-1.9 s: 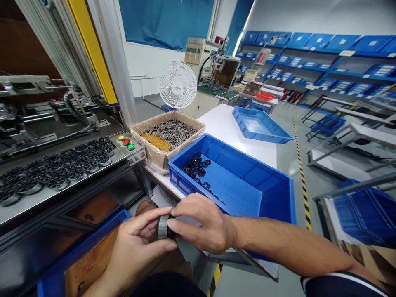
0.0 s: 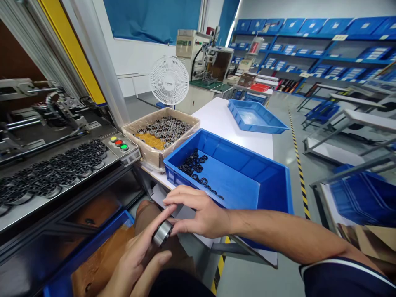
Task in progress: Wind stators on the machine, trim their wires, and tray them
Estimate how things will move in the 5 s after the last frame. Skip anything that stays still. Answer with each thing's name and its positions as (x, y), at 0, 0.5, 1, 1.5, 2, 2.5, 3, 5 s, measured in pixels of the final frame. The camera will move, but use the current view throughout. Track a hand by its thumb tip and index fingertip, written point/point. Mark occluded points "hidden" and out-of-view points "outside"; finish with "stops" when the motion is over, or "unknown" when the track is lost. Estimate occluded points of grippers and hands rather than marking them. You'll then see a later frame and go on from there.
unwound stator core with black insulator: (163, 233) (22, 204) (27, 201) hidden hidden hidden hidden hidden
left hand: (168, 242)/(170, 208) (32, 209)/(28, 198) (25, 207)/(34, 200) (75, 183)/(51, 162) (87, 169)/(67, 154) (51, 279)/(21, 269) (86, 294)/(84, 287) outside
right hand: (169, 237)/(162, 204) (175, 212)/(169, 194) (176, 202)/(169, 193) (176, 200)/(169, 191) (112, 183)/(115, 165) (89, 187)/(93, 164) outside unknown

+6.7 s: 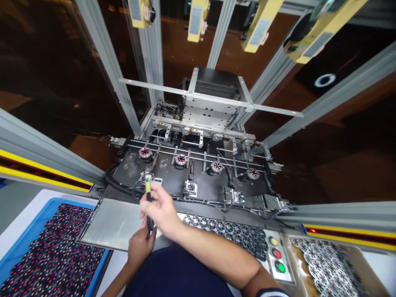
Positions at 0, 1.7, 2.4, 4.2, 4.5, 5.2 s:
green and black wire cutters: (149, 200) (191, 212) (216, 187) (265, 216) (178, 245) (165, 227)
right hand: (139, 205)/(143, 189) (194, 220)/(186, 210) (219, 184)/(215, 184) (272, 218)/(261, 209) (189, 270)/(179, 239) (174, 239)/(175, 227)

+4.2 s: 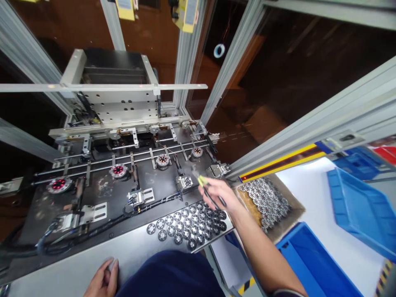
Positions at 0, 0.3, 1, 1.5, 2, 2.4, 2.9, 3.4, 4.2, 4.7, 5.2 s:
green and black wire cutters: (206, 186) (135, 266) (127, 250) stops
red wound stator: (59, 185) (59, 185) (59, 185) (59, 185) (64, 183) (65, 183) (61, 182) (63, 214) (68, 280) stops
red wound stator: (118, 171) (118, 171) (118, 171) (118, 171) (118, 169) (119, 168) (101, 237) (126, 256) (92, 259) stops
right hand: (207, 187)/(200, 182) (143, 292)/(133, 260) (129, 263)/(131, 246) (112, 176)/(107, 168) (115, 177)/(111, 170) (112, 175)/(109, 169) (96, 247)/(93, 247) (119, 271)/(121, 267) (91, 269)/(83, 273) (191, 166)/(186, 162) (199, 153)/(197, 147)

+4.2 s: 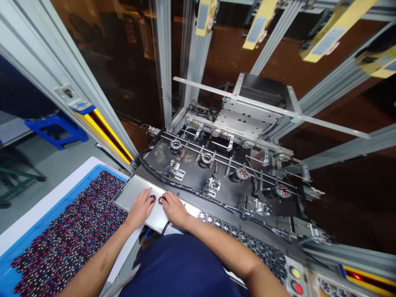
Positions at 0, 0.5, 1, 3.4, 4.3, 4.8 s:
copper wound stator: (243, 173) (243, 173) (246, 176) (150, 210) (150, 204) (150, 204)
copper wound stator: (283, 191) (283, 191) (286, 195) (284, 195) (159, 210) (159, 210)
unwound stator core with black insulator: hidden hidden hidden hidden (217, 240) (231, 270)
left hand: (155, 203)/(154, 199) (208, 174)/(214, 165) (242, 179)/(247, 174) (152, 216)/(149, 212) unknown
right hand: (165, 205)/(161, 203) (283, 203)/(277, 196) (289, 198)/(289, 191) (279, 196)/(276, 194) (218, 244)/(214, 235) (229, 277)/(227, 270)

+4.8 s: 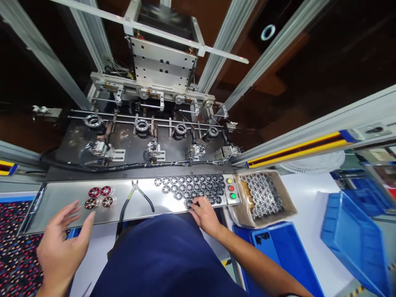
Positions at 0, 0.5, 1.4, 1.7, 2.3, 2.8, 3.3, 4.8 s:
unwound stator core with black insulator: (192, 204) (172, 204) (142, 205) (124, 215) (119, 223) (86, 137) (94, 118) (94, 121)
right hand: (191, 209)/(189, 206) (170, 210)/(168, 211) (142, 212)/(141, 203) (123, 227)/(118, 214) (123, 227)/(120, 234) (92, 141)/(97, 148) (90, 122)/(88, 118) (119, 129)/(101, 117)

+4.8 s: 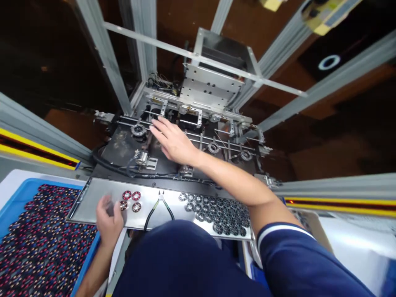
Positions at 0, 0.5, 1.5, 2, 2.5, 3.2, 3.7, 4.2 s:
unwound stator core with black insulator: (189, 207) (188, 212) (175, 228) (176, 239) (181, 138) (179, 139) stops
left hand: (120, 204)/(104, 196) (163, 211)/(161, 202) (172, 230)/(171, 215) (176, 247)/(176, 228) (160, 204)/(157, 192) (168, 205)/(168, 198) (183, 207)/(184, 200) (177, 198)/(177, 192)
right hand: (164, 148)/(153, 135) (188, 220)/(187, 215) (178, 237)/(176, 230) (190, 248)/(183, 251) (182, 143)/(180, 148) unknown

